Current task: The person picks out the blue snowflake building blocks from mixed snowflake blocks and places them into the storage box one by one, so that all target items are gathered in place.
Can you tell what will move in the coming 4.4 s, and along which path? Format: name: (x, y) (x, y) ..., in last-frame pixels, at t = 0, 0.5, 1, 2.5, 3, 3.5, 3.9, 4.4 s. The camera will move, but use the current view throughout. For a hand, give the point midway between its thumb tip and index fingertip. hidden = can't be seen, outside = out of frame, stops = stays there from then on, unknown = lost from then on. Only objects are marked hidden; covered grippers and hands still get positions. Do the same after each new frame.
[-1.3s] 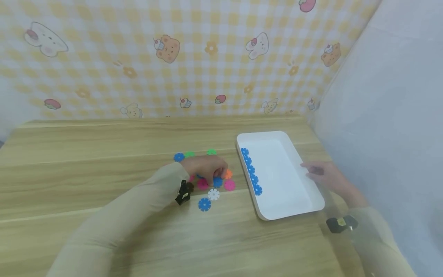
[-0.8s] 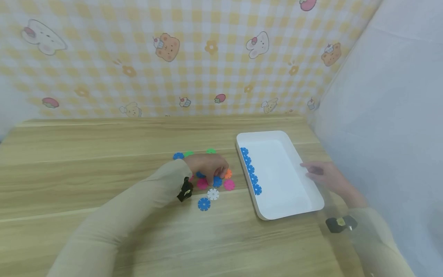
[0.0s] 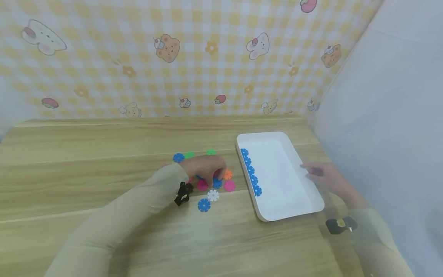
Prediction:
blue snowflake block: (217, 184) (217, 183) (217, 182) (267, 180) (268, 184) (267, 188) stops
left hand: (213, 183) (213, 184) (212, 183) (268, 179) (269, 183) (268, 186) (268, 178) (242, 172)

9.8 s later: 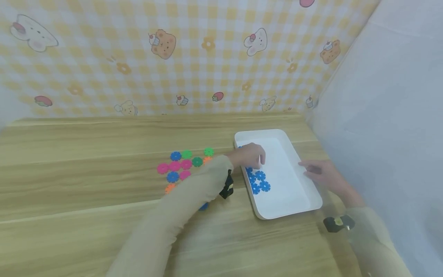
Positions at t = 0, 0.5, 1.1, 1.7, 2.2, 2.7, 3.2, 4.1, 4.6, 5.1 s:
blue snowflake block: (204, 207) (204, 207) (204, 207) (204, 207) (201, 203) (201, 204) (207, 205) (256, 166) (260, 162) (257, 165)
left hand: (258, 166) (229, 168) (199, 197) (198, 205) (197, 204) (197, 204) (207, 199) (257, 161) stops

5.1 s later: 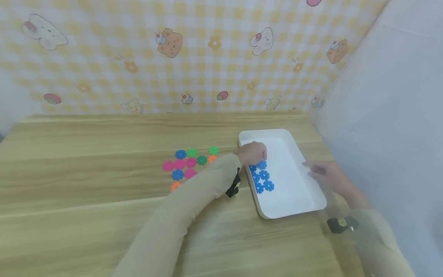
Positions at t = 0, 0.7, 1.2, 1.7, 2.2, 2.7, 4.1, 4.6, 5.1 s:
blue snowflake block: (181, 155) (181, 155) (181, 155) (181, 155) (181, 155) (181, 154) (181, 154) (205, 150) (250, 149)
left hand: (263, 158) (263, 156) (239, 149) (199, 146) (179, 153) (177, 155) (176, 153) (203, 148) (248, 146)

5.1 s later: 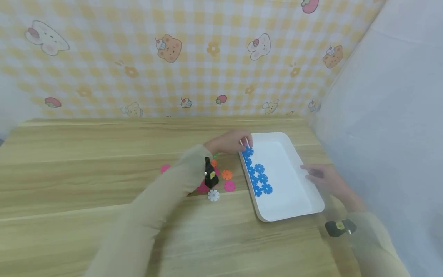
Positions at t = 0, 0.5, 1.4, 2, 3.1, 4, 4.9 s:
blue snowflake block: (248, 152) (260, 155) (256, 159) stops
left hand: (246, 149) (258, 152) (256, 154) (242, 148) (178, 176) stops

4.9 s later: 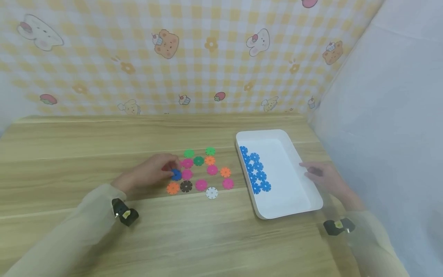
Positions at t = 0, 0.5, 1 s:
blue snowflake block: (176, 175) (191, 166) (229, 150)
left hand: (173, 174) (188, 162) (225, 148)

